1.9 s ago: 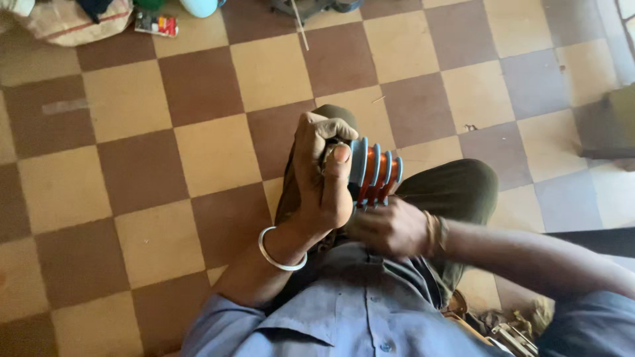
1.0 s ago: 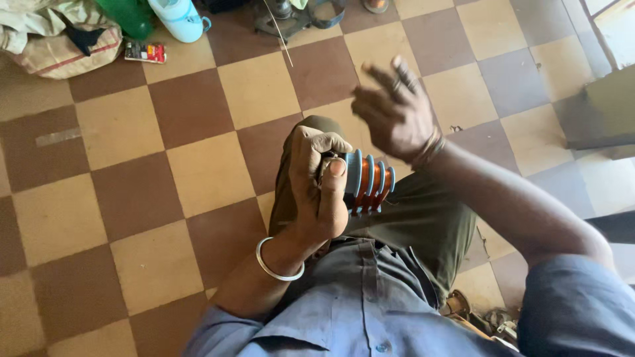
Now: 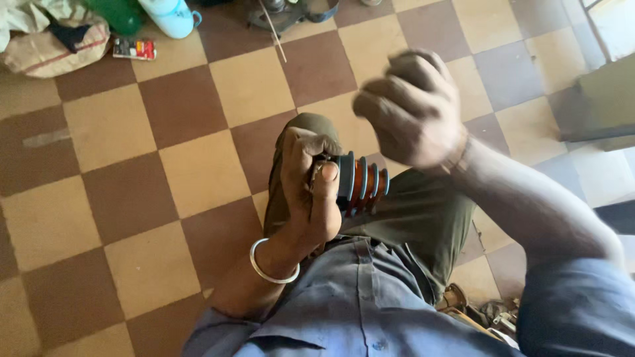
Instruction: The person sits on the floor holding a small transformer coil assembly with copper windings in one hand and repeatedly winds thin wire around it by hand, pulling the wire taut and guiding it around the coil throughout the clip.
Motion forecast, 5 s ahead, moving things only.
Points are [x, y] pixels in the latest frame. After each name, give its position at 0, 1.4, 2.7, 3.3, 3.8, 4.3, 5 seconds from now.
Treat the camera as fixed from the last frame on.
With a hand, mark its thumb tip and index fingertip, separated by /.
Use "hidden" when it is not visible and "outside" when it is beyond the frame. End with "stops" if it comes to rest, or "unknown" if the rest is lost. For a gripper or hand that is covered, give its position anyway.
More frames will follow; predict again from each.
blue coil former with copper windings: [359, 183] [324, 167] [327, 169] [347, 179] [342, 173] [347, 183] [343, 179]
thin copper wire: hidden [343, 224] hidden [347, 129] [345, 216] [345, 134] hidden
left hand: [330, 162]/[334, 152] [295, 138]/[301, 135] [297, 143]/[303, 138] [319, 152]/[322, 139] [313, 145]/[318, 138] [318, 159]/[323, 144] [313, 153]/[320, 144]
right hand: [368, 125]/[360, 120] [346, 276]/[357, 265] [331, 168]/[319, 157] [341, 112]/[336, 102] [343, 255]/[343, 246] [337, 115]/[332, 110] [333, 158]/[322, 143]

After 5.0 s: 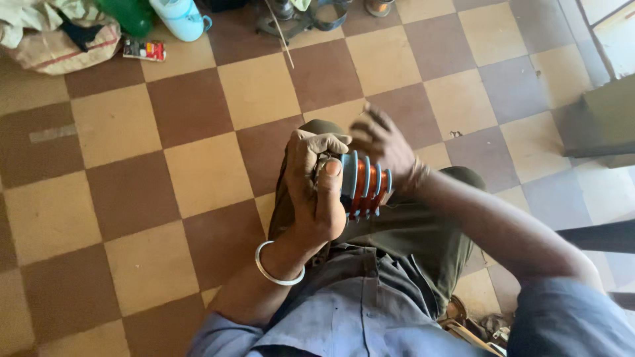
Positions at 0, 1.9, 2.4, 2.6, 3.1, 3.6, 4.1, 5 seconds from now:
blue coil former with copper windings: [362, 184] [357, 183] [378, 188] [365, 183] [381, 187] [375, 180] [355, 180] [370, 183]
thin copper wire: hidden hidden [374, 130] [374, 131] [374, 131] [367, 235] hidden hidden
left hand: [334, 158]/[339, 150] [332, 160]/[335, 152] [348, 162]/[354, 155] [339, 157]/[343, 151] [356, 158]/[359, 153] [350, 153]/[351, 150] [326, 155]/[332, 147] [342, 155]/[347, 149]
right hand: [346, 164]/[335, 148] [349, 218]/[341, 207] [370, 84]/[372, 86] [345, 157]/[340, 144] [378, 115]/[377, 111] [392, 240]/[386, 228] [349, 243]/[343, 233] [390, 227]/[387, 221]

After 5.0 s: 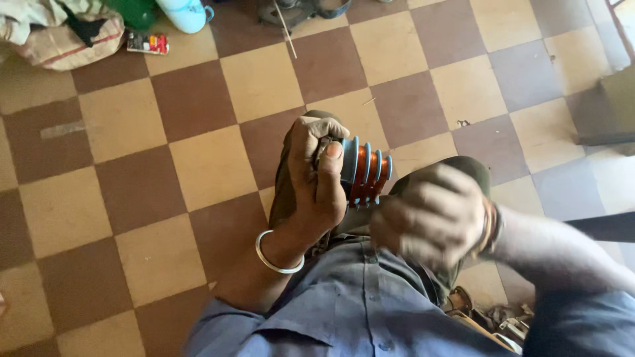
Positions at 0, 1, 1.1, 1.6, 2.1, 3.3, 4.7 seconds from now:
blue coil former with copper windings: [362, 173] [353, 170] [345, 164] [368, 175] [376, 175] [350, 176] [355, 173]
thin copper wire: hidden hidden hidden hidden [374, 126] [346, 223] hidden
left hand: [332, 144]/[339, 137] [325, 140]/[332, 133] [315, 138]/[321, 132] [339, 147]/[345, 139] [348, 149]/[354, 139] [323, 149]/[329, 142] [328, 146]/[334, 142]
right hand: [386, 217]/[381, 212] [346, 179]/[339, 165] [352, 230]/[340, 215] [347, 139]/[341, 124] [386, 103]/[381, 96] [361, 253]/[354, 245] [391, 200]/[388, 197]

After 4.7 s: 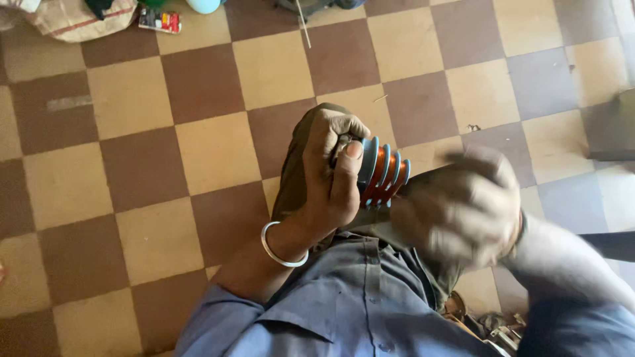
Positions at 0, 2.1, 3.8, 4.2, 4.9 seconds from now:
blue coil former with copper windings: [379, 173] [371, 174] [366, 164] [394, 180] [380, 177]
left hand: [355, 142]/[359, 138] [345, 147]/[350, 145] [336, 135]/[344, 125] [366, 151]/[371, 139] [352, 146]/[357, 138]
right hand: [410, 202]/[407, 199] [354, 239]/[344, 223] [365, 249]/[346, 233] [395, 90]/[394, 89] [355, 194]/[346, 185]

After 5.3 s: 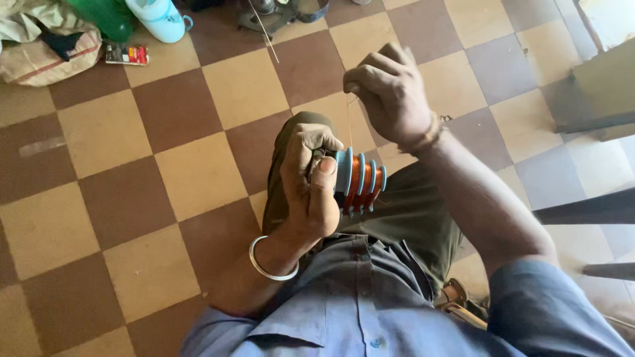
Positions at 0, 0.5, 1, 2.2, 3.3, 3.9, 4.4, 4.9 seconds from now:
blue coil former with copper windings: [356, 180] [352, 177] [343, 172] [348, 167] [331, 155] [333, 153] [334, 159] [350, 166]
thin copper wire: [349, 123] hidden hidden hidden hidden [334, 214] [347, 161] [361, 110]
left hand: [327, 155]/[332, 146] [324, 152]/[328, 145] [312, 148]/[318, 142] [317, 137]/[323, 134] [298, 128]/[306, 123] [300, 124]/[307, 120] [305, 134]/[312, 126] [321, 141]/[328, 137]
right hand: [350, 101]/[347, 98] [371, 135]/[369, 129] [368, 230]/[360, 221] [366, 243]/[382, 203] [335, 203]/[334, 202] [351, 240]/[344, 227] [332, 193]/[322, 189] [356, 56]/[348, 65]

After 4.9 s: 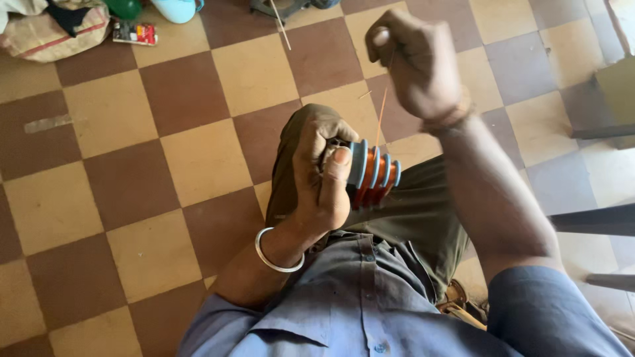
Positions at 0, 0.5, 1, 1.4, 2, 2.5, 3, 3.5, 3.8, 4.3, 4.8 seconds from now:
blue coil former with copper windings: [370, 173] [357, 167] [368, 177] [360, 171] [342, 157] [367, 181] [358, 178] [347, 173] [353, 185] [355, 191] [352, 190]
thin copper wire: [382, 111] [370, 121] [362, 128] [356, 159] [346, 208] [367, 124] hidden hidden hidden hidden hidden
left hand: [343, 146]/[349, 141] [332, 141]/[337, 136] [342, 152]/[348, 147] [333, 145]/[338, 139] [308, 127]/[317, 125] [339, 154]/[344, 148] [329, 152]/[335, 147] [316, 150]/[323, 141] [324, 160]/[331, 150] stops
right hand: [381, 55]/[372, 64] [317, 179]/[311, 158] [326, 83]/[344, 105] [318, 150]/[321, 145] [341, 226]/[352, 215] [373, 95]/[365, 90] [391, 177]/[384, 176] [366, 226]/[363, 227] [338, 162]/[333, 137] [349, 147]/[342, 134] [346, 137]/[334, 128]

